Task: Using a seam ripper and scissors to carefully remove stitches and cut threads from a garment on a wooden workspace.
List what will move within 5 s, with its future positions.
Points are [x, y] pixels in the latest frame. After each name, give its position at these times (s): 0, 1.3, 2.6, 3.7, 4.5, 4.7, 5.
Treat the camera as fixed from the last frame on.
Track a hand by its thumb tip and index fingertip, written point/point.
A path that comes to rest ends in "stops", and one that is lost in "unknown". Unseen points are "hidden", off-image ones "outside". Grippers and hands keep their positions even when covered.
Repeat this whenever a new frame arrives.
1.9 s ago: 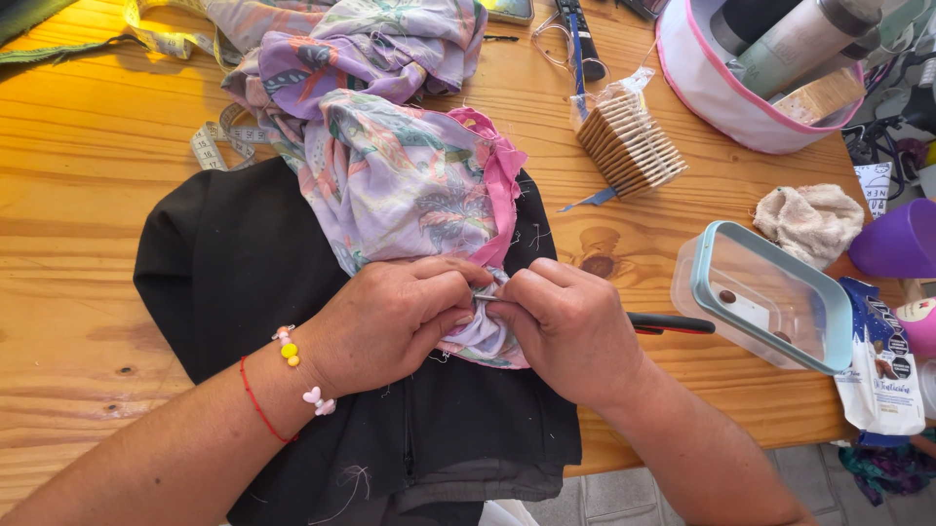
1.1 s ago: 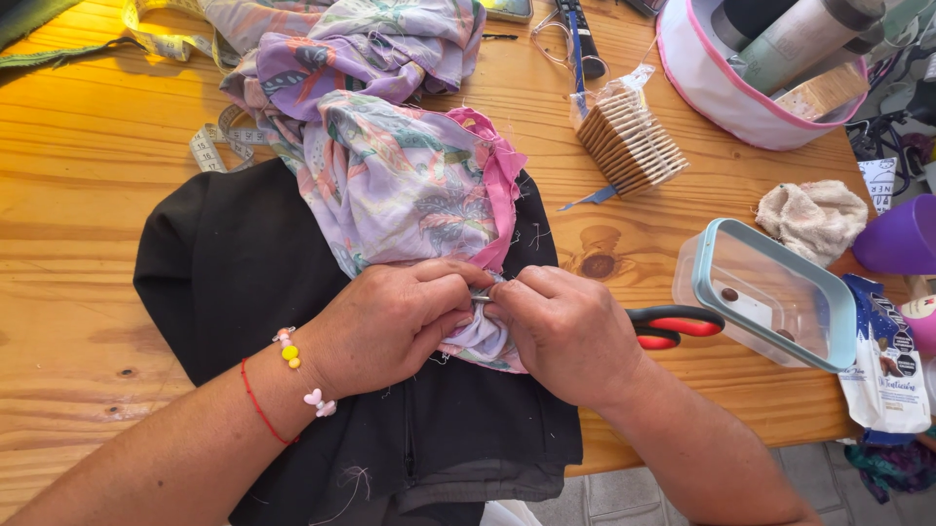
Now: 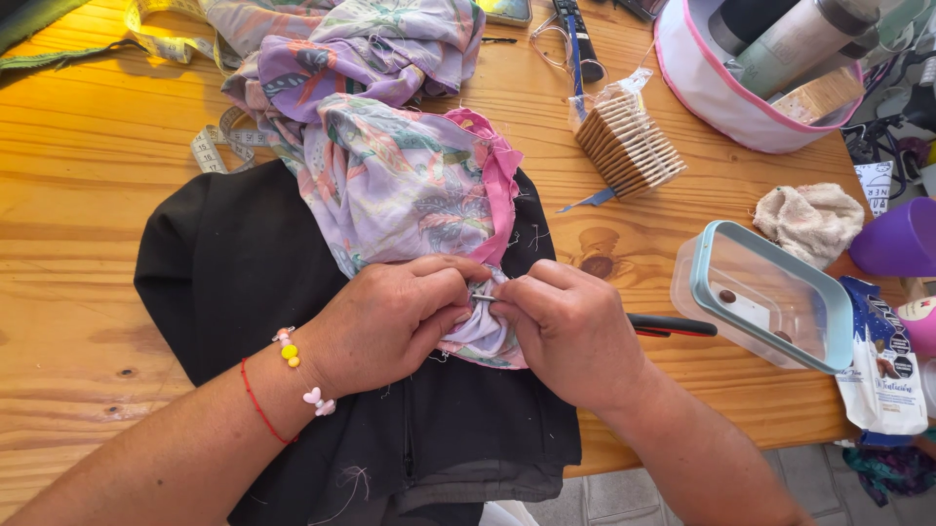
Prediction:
left hand: [463, 310]/[459, 313] [460, 315]/[459, 321] [462, 304]/[472, 298] [459, 315]/[443, 325] stops
right hand: [496, 298]/[504, 303] [492, 300]/[510, 309] [501, 300]/[499, 302] [503, 294]/[528, 312] [492, 293]/[515, 308] [495, 290]/[515, 309] [498, 295]/[507, 297]

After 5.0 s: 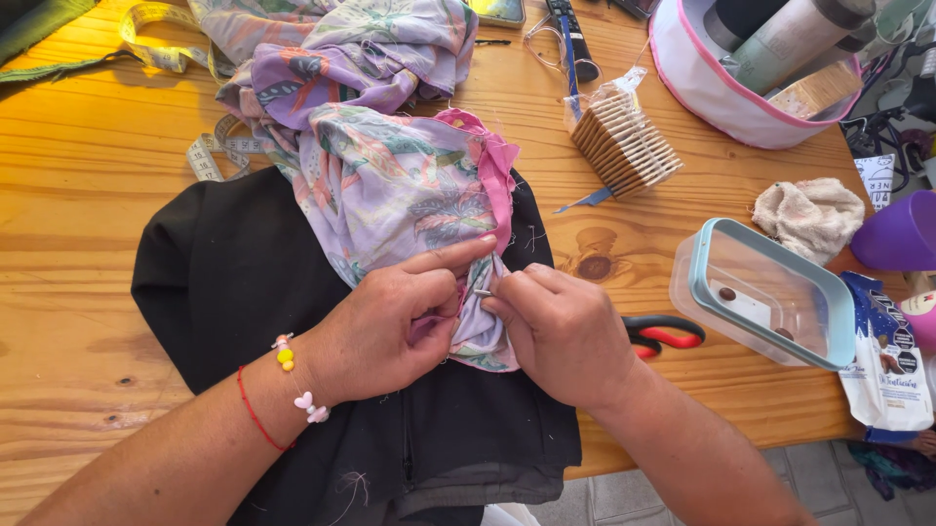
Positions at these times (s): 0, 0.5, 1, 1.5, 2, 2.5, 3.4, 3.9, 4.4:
left hand: [449, 317]/[445, 327] [447, 321]/[433, 330] [451, 318]/[437, 328] [439, 322]/[433, 329] [442, 320]/[427, 329] [439, 330]/[421, 332] [429, 339]/[424, 340] [429, 340]/[424, 341] [426, 344]/[421, 349]
right hand: [493, 297]/[502, 298] [483, 296]/[518, 311] [485, 294]/[514, 311] [494, 294]/[514, 311] [484, 298]/[493, 293] [522, 287]/[486, 262] [491, 301]/[505, 308] [509, 302]/[493, 295] [489, 302]/[507, 313]

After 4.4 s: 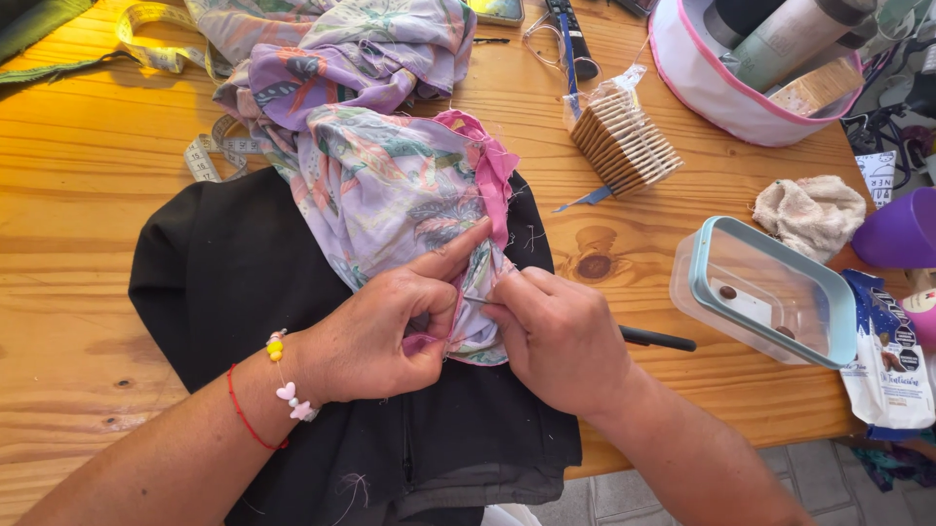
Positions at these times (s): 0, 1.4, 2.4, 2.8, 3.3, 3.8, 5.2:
red and black scissors: [641, 336] hidden [611, 306] [622, 296] [598, 291] [599, 288] [612, 299]
lilac floral garment with pink trim: [389, 178] [392, 177] [378, 135] [392, 166] [372, 180] [379, 183] [389, 194]
left hand: [426, 343]/[420, 348] [450, 322]/[444, 329] [473, 227]/[544, 216] [350, 144]/[332, 168] [432, 306]/[439, 308] [470, 340]/[465, 351] [471, 339]/[463, 347]
right hand: [489, 301]/[506, 311] [481, 323]/[535, 275] [510, 357]/[466, 331] [511, 310]/[502, 299] [489, 315]/[488, 311] [490, 324]/[499, 321] [490, 295]/[481, 289]

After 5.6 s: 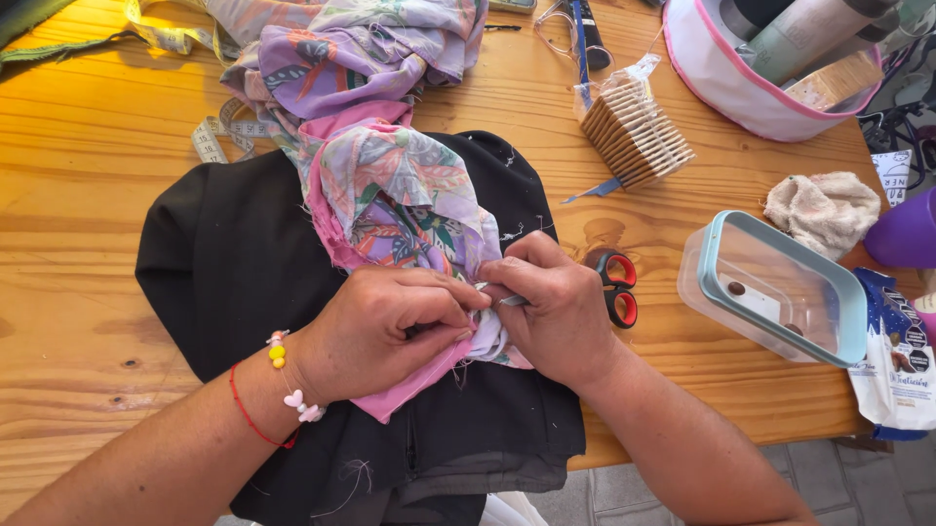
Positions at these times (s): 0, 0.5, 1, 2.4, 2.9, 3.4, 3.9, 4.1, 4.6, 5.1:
red and black scissors: [611, 286] [670, 288] [648, 322] [646, 329] [639, 330] [645, 328] [651, 305] [647, 314] [640, 319] [645, 323]
left hand: [469, 330]/[458, 334] [467, 319]/[463, 318] [455, 318]/[460, 316] stops
right hand: [494, 286]/[480, 278] [535, 289]/[510, 267] [488, 310]/[505, 318] [488, 320]/[481, 305] [481, 318]/[488, 315] [500, 313]/[489, 312] [502, 304]/[490, 297] [493, 305]/[497, 311] [485, 307]/[494, 314] [488, 310]/[486, 309]

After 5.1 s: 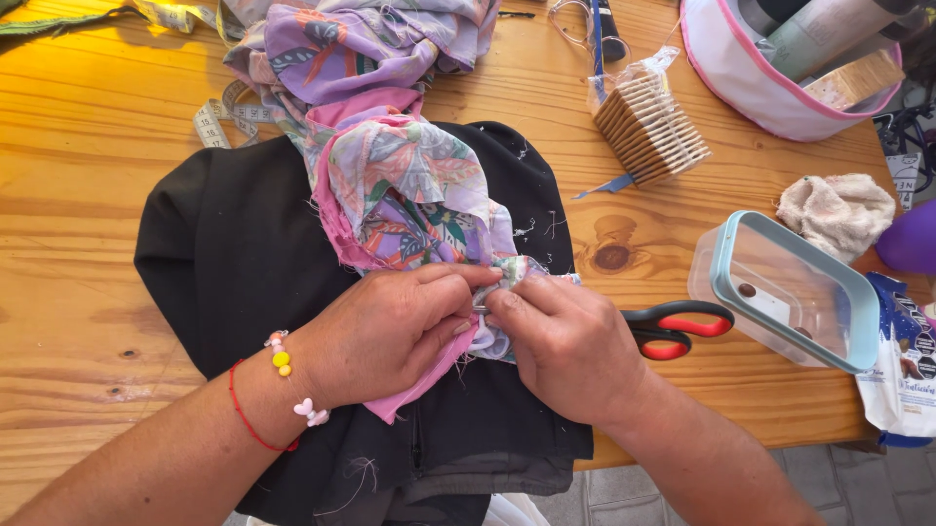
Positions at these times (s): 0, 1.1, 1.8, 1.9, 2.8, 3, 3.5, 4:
left hand: [468, 320]/[465, 322] [469, 319]/[460, 326] [462, 318]/[453, 326] stops
right hand: [499, 308]/[496, 307] [495, 307]/[511, 320] [505, 301]/[499, 303] [504, 303]/[505, 311] [494, 306]/[520, 323] [493, 307]/[522, 324] [494, 309]/[496, 309] [497, 309]/[494, 305]

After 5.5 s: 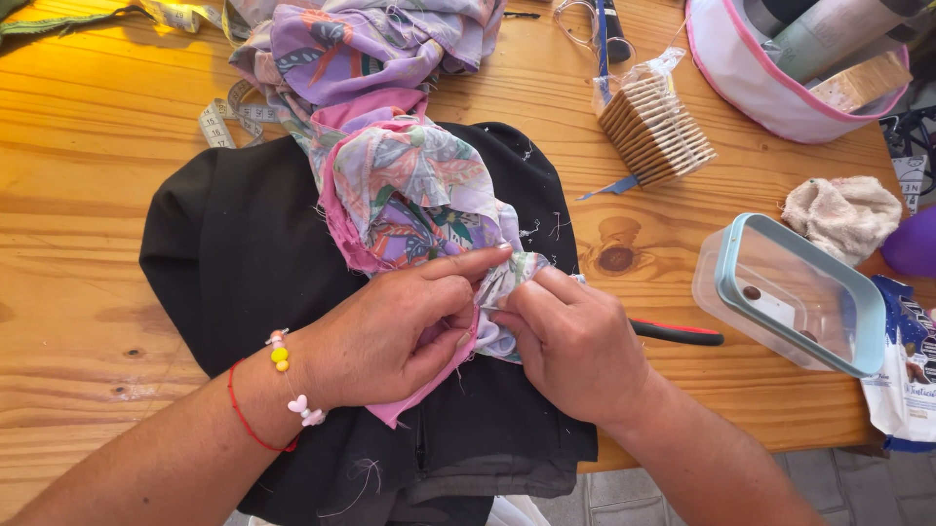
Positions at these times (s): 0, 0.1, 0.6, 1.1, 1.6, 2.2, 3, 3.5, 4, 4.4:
red and black scissors: [658, 332] [659, 332] [657, 333] [655, 328] [655, 318] [651, 327] [661, 324] [632, 316] [627, 317] [635, 321]
left hand: [466, 334]/[455, 340] [470, 336]/[457, 339] [472, 332]/[458, 336] [473, 334]/[457, 336] [465, 340]/[444, 344] [453, 343]/[439, 349] [450, 346]/[439, 355] [467, 334]/[460, 352] [495, 350]/[476, 319] [467, 308]/[475, 308]
right hand: [501, 305]/[520, 320] [499, 304]/[527, 322] [497, 305]/[522, 320] [494, 304]/[527, 327] [501, 304]/[525, 320] [492, 307]/[528, 327] [517, 298]/[514, 287] [502, 298]/[482, 303] [500, 306]/[499, 307] [496, 298]/[496, 301]

